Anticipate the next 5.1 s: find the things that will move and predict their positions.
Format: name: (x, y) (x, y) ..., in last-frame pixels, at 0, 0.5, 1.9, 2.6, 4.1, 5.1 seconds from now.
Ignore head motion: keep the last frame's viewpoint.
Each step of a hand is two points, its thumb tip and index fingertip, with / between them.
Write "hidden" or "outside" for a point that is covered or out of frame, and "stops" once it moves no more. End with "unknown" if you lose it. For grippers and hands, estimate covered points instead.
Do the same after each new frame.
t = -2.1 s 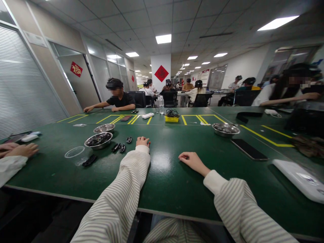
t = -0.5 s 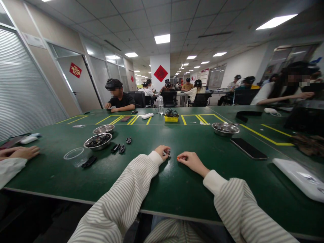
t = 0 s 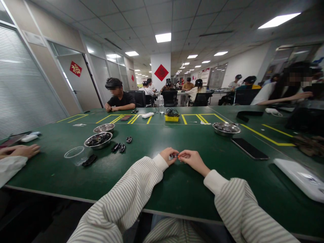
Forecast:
small orange and black plastic part: (179, 157) (178, 157) (152, 144) (176, 158) (179, 156) (179, 156)
small black and silver component: (173, 156) (173, 157) hidden (147, 144) (175, 155) (170, 157)
left hand: (176, 159)/(178, 154) (177, 159)/(178, 155) (149, 144)/(149, 140) (177, 160)/(175, 158) (175, 159)/(176, 154) (175, 157)/(177, 155)

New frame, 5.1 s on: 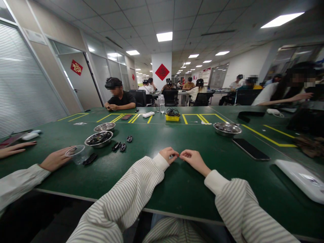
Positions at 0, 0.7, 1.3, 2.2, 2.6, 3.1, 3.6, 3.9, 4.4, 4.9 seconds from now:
small orange and black plastic part: (180, 156) (154, 144) (166, 151) (180, 159) (180, 160) (180, 156) (179, 156) (179, 156) hidden hidden
small black and silver component: (171, 157) (150, 144) (148, 143) (161, 149) (175, 157) (176, 155) (175, 156) (174, 156) hidden hidden
left hand: (176, 156)/(178, 155) (150, 144)/(151, 140) (166, 152)/(166, 150) (161, 149)/(162, 148) (175, 161)/(175, 157) (176, 158)/(176, 155) (177, 159)/(176, 156) (177, 159)/(179, 154) (166, 148)/(167, 146) (144, 142)/(144, 139)

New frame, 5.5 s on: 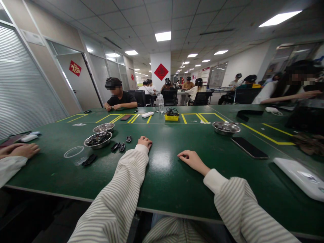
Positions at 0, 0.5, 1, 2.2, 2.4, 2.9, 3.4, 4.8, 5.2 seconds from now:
small black and silver component: hidden (139, 142) (139, 142) (167, 152) (174, 156) (174, 155) (174, 155) (165, 150) (157, 148)
left hand: (152, 145)/(153, 143) (174, 158)/(177, 155) (176, 161)/(178, 160) (166, 153)/(167, 151) (174, 159)/(176, 157) (176, 158)/(176, 155) (177, 158)/(177, 154) (166, 150)/(168, 147) (146, 143)/(146, 142)

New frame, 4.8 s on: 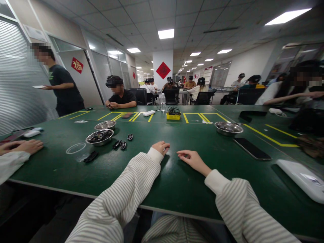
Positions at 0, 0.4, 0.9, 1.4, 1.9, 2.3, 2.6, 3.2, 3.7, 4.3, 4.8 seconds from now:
small orange and black plastic part: hidden hidden hidden (176, 156) (183, 158) (180, 156) (180, 155) (180, 157) hidden hidden hidden
small black and silver component: (167, 149) (159, 147) (151, 144) (143, 141) (157, 148) (171, 154) (174, 155) (175, 155) (171, 157) hidden hidden
left hand: (167, 149)/(169, 146) (147, 141)/(148, 140) (148, 142)/(149, 141) (178, 160)/(176, 156) (144, 142)/(145, 139) (171, 155)/(174, 151) (176, 158)/(178, 154) (177, 158)/(178, 154) (176, 157)/(178, 156) (145, 140)/(144, 138) (143, 140)/(143, 138)
right hand: (181, 157)/(177, 153) (181, 157)/(178, 155) (181, 157)/(178, 156) (183, 155)/(179, 155) (180, 160)/(178, 158) (180, 158)/(178, 156) (180, 157)/(179, 156) (181, 158)/(179, 156) (180, 158)/(180, 158) stops

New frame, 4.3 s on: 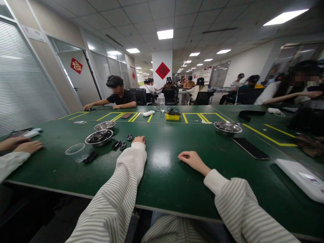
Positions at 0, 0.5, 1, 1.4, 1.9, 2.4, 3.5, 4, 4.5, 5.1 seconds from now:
small orange and black plastic part: hidden hidden hidden (174, 159) (176, 159) (178, 158) (179, 155) (178, 156) (177, 154) (160, 146)
small black and silver component: hidden hidden hidden (139, 141) (154, 147) (172, 154) (173, 155) (172, 155) (172, 153) hidden
left hand: (144, 141)/(144, 138) (142, 140)/(143, 138) (149, 143)/(147, 143) (177, 161)/(174, 156) (146, 143)/(148, 143) (172, 157)/(175, 153) (176, 157)/(175, 155) (176, 158)/(176, 155) (174, 156)/(176, 153) (146, 142)/(147, 142)

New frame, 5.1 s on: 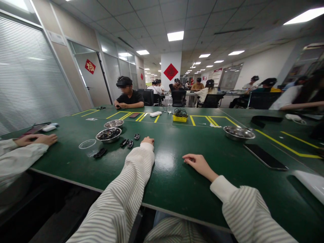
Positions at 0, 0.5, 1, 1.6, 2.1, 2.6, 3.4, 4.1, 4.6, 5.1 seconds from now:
small orange and black plastic part: (167, 147) (155, 140) (165, 146) (179, 154) (185, 158) (188, 159) (185, 158) (185, 158) (182, 158) hidden
small black and silver component: hidden hidden hidden (149, 142) (149, 142) (149, 142) (180, 158) (179, 157) (177, 157) hidden
left hand: (153, 142)/(154, 142) (152, 142)/(152, 139) (161, 147)/(160, 145) (180, 157)/(181, 156) (184, 159)/(183, 157) (165, 145)/(166, 142) (181, 160)/(182, 158) (183, 160)/(182, 158) (179, 158)/(181, 156) (154, 142)/(154, 141)

